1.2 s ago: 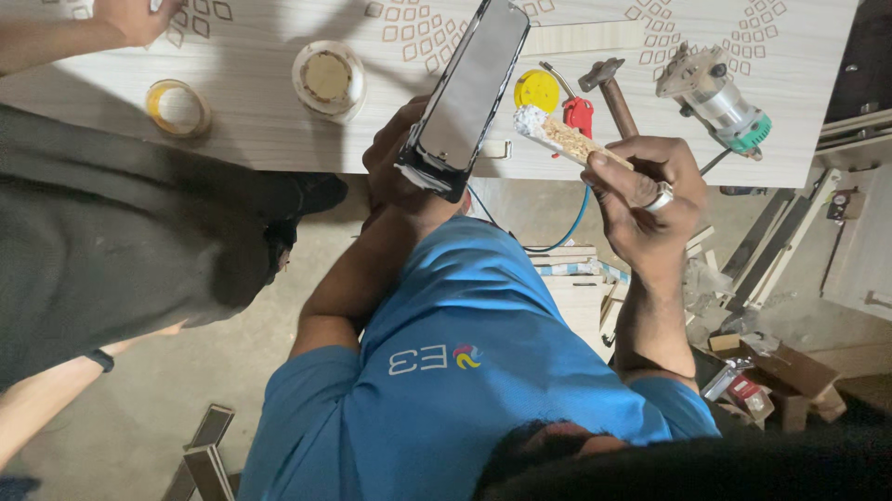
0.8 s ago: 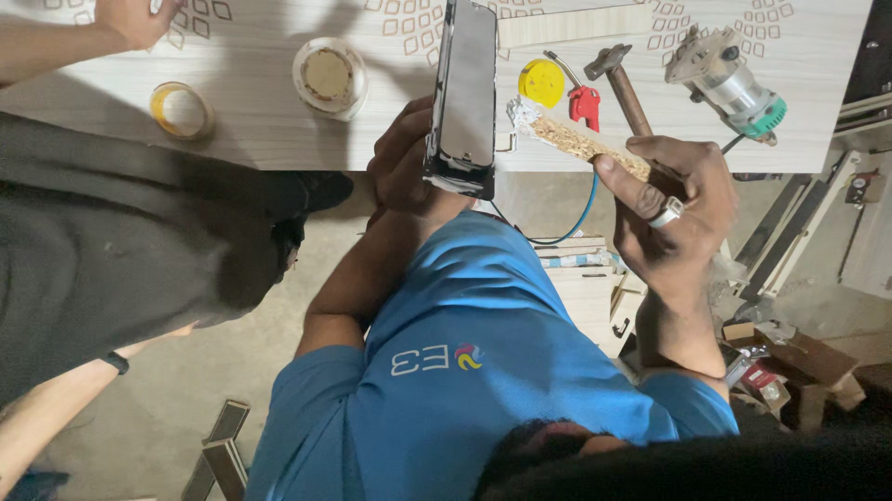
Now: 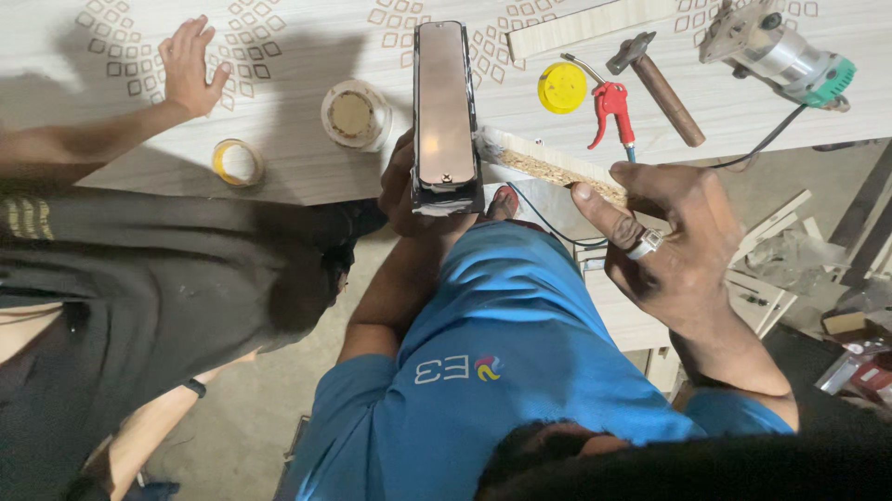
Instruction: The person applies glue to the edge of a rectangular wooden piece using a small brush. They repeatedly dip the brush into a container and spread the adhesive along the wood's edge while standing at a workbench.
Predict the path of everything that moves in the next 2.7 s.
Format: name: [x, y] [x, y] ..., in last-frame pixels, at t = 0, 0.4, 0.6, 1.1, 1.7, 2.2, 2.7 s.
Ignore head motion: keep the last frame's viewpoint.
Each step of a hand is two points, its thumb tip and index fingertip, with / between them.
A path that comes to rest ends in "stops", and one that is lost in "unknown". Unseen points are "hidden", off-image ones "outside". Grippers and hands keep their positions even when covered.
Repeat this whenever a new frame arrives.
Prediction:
rectangular metal recessed handle with black rim: [445, 111] [448, 111] [445, 105] [448, 97] [461, 105] [464, 105] [468, 117]
flat wooden glue applicator stick: [585, 175] [592, 176] [602, 189] [580, 170] [588, 168] [588, 152] [587, 111]
left hand: [500, 179]/[448, 147] [464, 150]/[445, 136] [453, 138]/[441, 122] [458, 136]/[446, 126] [469, 138]/[461, 126] [467, 146]/[444, 135] [468, 151]/[445, 139]
right hand: [624, 223]/[578, 195] [618, 212]/[581, 197] [618, 211]/[596, 202] [620, 217]/[591, 176] [647, 221]/[596, 166] [646, 212]/[595, 157] [632, 168]/[596, 119]

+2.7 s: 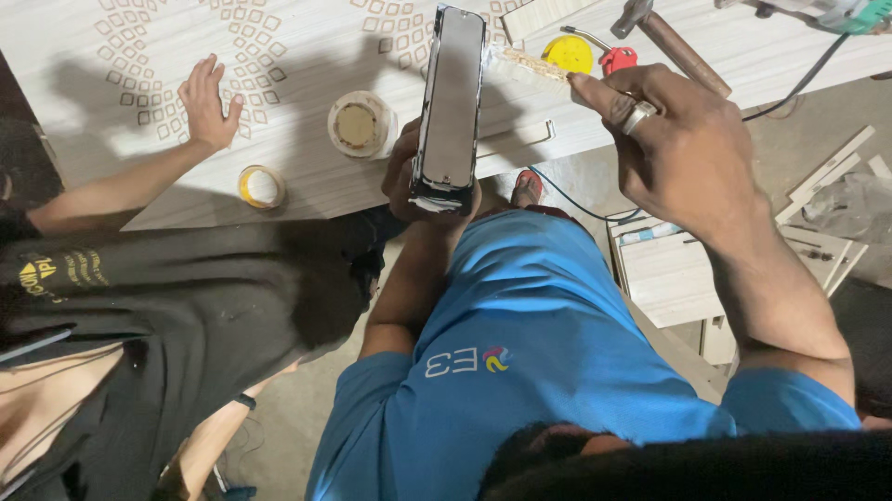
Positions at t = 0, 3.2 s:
rectangular metal recessed handle with black rim: [450, 106] [378, 180]
left hand: [457, 140]/[430, 132] [364, 194]/[352, 190]

